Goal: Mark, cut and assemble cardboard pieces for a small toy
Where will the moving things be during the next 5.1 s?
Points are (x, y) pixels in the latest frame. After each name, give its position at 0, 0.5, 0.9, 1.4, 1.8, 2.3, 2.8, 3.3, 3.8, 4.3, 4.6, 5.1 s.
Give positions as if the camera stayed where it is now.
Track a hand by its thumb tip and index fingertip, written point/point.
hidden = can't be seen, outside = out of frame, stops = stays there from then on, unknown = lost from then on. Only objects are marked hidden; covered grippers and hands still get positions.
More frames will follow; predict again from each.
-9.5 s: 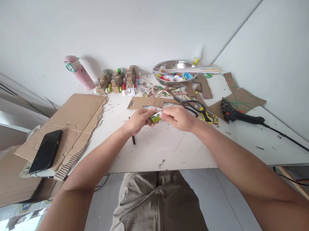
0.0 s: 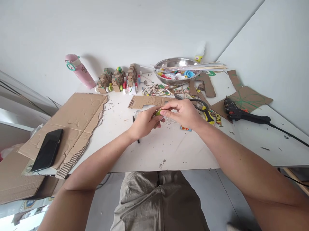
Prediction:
left hand: (163, 116)/(166, 115) (164, 116)/(167, 116) (164, 115)/(163, 110) (169, 118)/(164, 111) (162, 114)/(158, 107) (158, 119)/(157, 109) (157, 118)/(158, 107) (151, 117)/(153, 110) (151, 119)/(154, 111) stops
right hand: (154, 112)/(158, 118) (153, 110)/(162, 118) (154, 113)/(164, 120) (156, 111)/(163, 124) (155, 112)/(155, 116) (158, 116)/(152, 116) (158, 119)/(157, 115) (158, 118)/(159, 112) stops

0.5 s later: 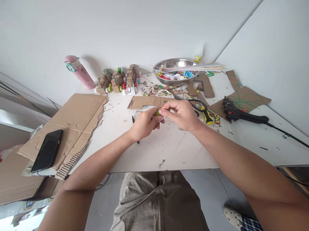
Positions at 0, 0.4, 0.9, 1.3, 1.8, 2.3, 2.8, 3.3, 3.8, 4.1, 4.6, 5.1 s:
left hand: (163, 116)/(166, 116) (163, 115)/(162, 110) (168, 118)/(163, 111) (161, 114)/(157, 108) (157, 119)/(156, 109) (157, 118)/(157, 107) (151, 117)/(153, 111) (150, 119)/(154, 111) stops
right hand: (152, 110)/(161, 118) (153, 114)/(163, 120) (155, 111)/(162, 124) (154, 112)/(154, 116) (157, 116)/(151, 116) (157, 120)/(156, 115) stops

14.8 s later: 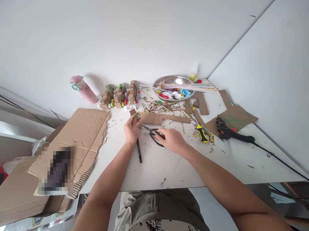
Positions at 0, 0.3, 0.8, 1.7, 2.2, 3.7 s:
small folded cardboard piece with green print: (135, 115) (135, 114) (134, 115) (139, 115) (138, 115) (148, 123)
black-handled scissors: (154, 133) (164, 125) stops
yellow and black screwdriver: (201, 132) (201, 132) (201, 131) (158, 130) (151, 134) (157, 134)
left hand: (135, 116)/(138, 114) (136, 115)/(138, 114) (133, 114)/(136, 115) (141, 117)/(144, 115) (139, 119)/(143, 114) (147, 125)/(154, 121)
right hand: (153, 134)/(156, 137) (166, 124)/(166, 126) (189, 123)/(201, 129) (154, 131)/(155, 133) (148, 130)/(151, 138) (150, 132)/(156, 139)

